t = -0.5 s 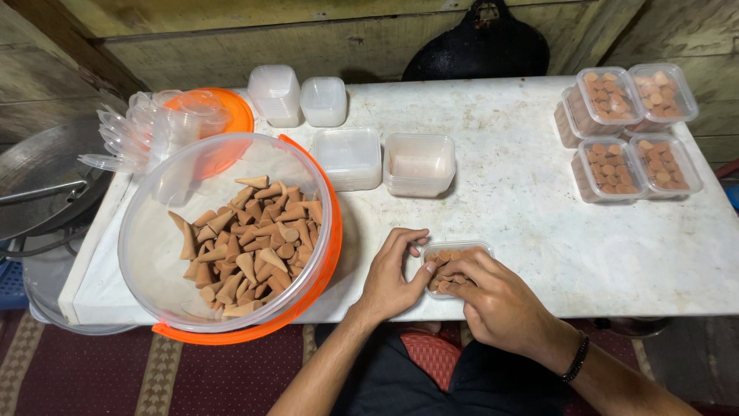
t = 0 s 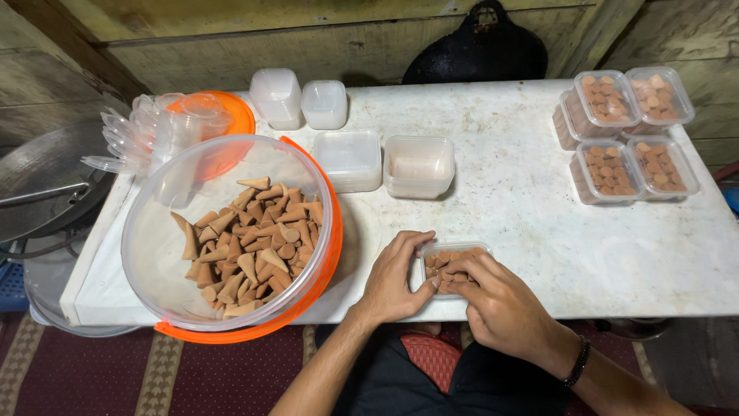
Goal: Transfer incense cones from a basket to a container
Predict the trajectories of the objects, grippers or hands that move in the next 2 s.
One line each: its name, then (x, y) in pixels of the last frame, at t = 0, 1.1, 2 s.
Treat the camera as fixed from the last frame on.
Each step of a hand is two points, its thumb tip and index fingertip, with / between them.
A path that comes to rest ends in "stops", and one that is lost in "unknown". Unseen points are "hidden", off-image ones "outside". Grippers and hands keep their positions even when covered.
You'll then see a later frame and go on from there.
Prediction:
right hand: (479, 297)/(445, 285) (482, 286)/(450, 272) (491, 286)/(462, 273)

